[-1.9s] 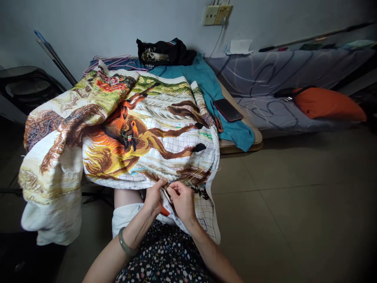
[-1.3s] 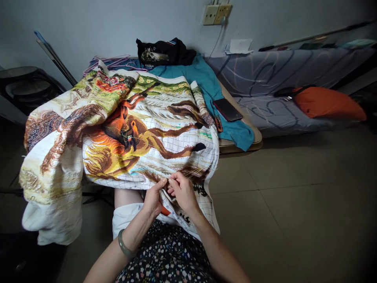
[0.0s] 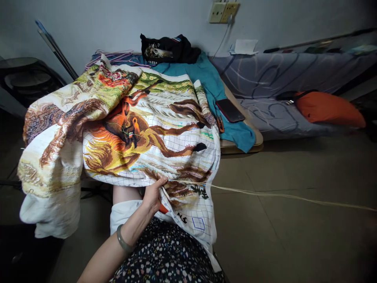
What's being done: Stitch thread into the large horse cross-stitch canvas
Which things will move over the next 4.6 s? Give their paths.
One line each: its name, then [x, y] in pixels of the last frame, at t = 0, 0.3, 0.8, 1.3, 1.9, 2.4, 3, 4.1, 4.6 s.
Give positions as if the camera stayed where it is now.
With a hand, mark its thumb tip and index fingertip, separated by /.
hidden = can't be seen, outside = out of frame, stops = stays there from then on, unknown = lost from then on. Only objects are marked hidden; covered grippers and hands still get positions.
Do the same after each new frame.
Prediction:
needle with pale yellow thread: hidden hidden [170, 183] [170, 182] [169, 183] [167, 185] [166, 184] [243, 172] [171, 181]

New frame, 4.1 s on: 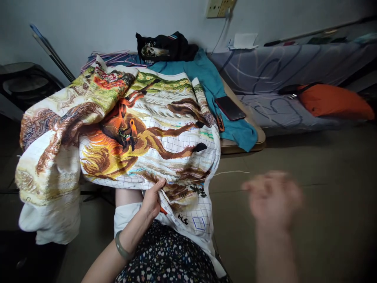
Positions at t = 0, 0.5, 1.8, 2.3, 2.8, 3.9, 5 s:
needle with pale yellow thread: [244, 175] [170, 184] [169, 184] [167, 187] [166, 187] hidden [170, 186]
right hand: [247, 175]/[247, 181] [174, 188]/[169, 186] [171, 187]/[168, 188] [169, 189]/[168, 191] [169, 187]/[167, 190] unknown

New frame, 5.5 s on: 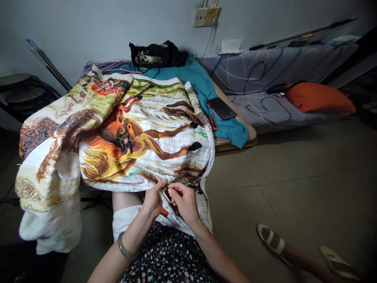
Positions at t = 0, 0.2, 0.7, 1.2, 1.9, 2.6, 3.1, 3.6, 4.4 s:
right hand: [170, 189]/[167, 189] [170, 190]/[167, 188] [169, 189]/[167, 188] [169, 188]/[167, 190] [170, 188]/[167, 190] [169, 186]/[168, 188] [179, 175]/[178, 177] unknown

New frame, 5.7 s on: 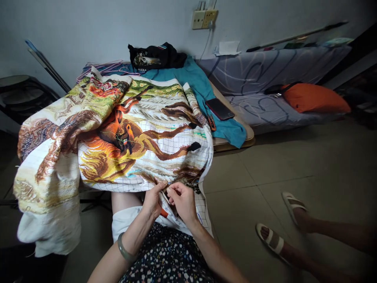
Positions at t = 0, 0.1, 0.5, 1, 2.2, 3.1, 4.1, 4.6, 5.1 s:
needle with pale yellow thread: [167, 187] [168, 186] [170, 179] [256, 165] [169, 187] [167, 187] [166, 187] [169, 179] [258, 176]
right hand: [169, 188]/[169, 191] [169, 186]/[170, 187] [171, 177]/[170, 180] [299, 174]/[295, 181] [171, 189]/[169, 190] [170, 189]/[168, 191] [169, 188]/[167, 190] [171, 178]/[170, 180] [302, 173]/[297, 190]

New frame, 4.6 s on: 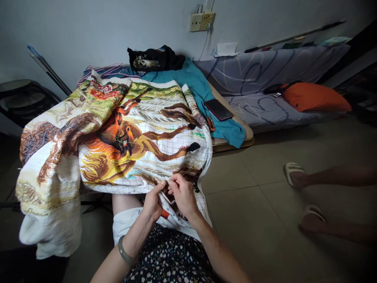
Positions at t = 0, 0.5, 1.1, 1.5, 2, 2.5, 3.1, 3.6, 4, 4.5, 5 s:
needle with pale yellow thread: [168, 180] [256, 175] [170, 186] [170, 186] [172, 186] [168, 188] [167, 188] [168, 188] [168, 187] [173, 180] [245, 175]
right hand: [170, 179]/[169, 181] [299, 172]/[294, 189] [175, 188]/[170, 187] [175, 188]/[169, 187] [175, 188]/[172, 182] [170, 190]/[169, 193] [171, 189]/[168, 193] [173, 189]/[168, 192] [171, 187]/[170, 188] [179, 176]/[178, 179] [250, 170]/[247, 176]

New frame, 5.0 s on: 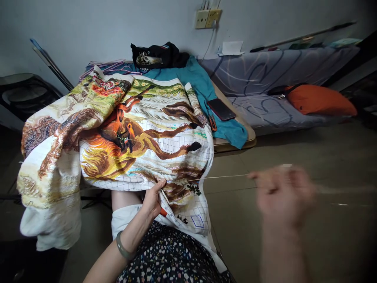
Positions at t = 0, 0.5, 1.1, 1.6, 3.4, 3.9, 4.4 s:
needle with pale yellow thread: [246, 175] [171, 185] [170, 184] [167, 187] [260, 173] [173, 185] [172, 184]
left hand: [167, 179]/[167, 178] [167, 180]/[167, 180] [168, 180]/[167, 181] [167, 180]/[165, 181] [168, 182]/[167, 181] [170, 182]/[170, 185] [170, 182]/[169, 184]
right hand: [251, 171]/[248, 176] [175, 187]/[169, 186] [172, 187]/[169, 188] [170, 188]/[169, 191] [303, 174]/[304, 187] [176, 187]/[171, 186] [175, 186]/[171, 187]

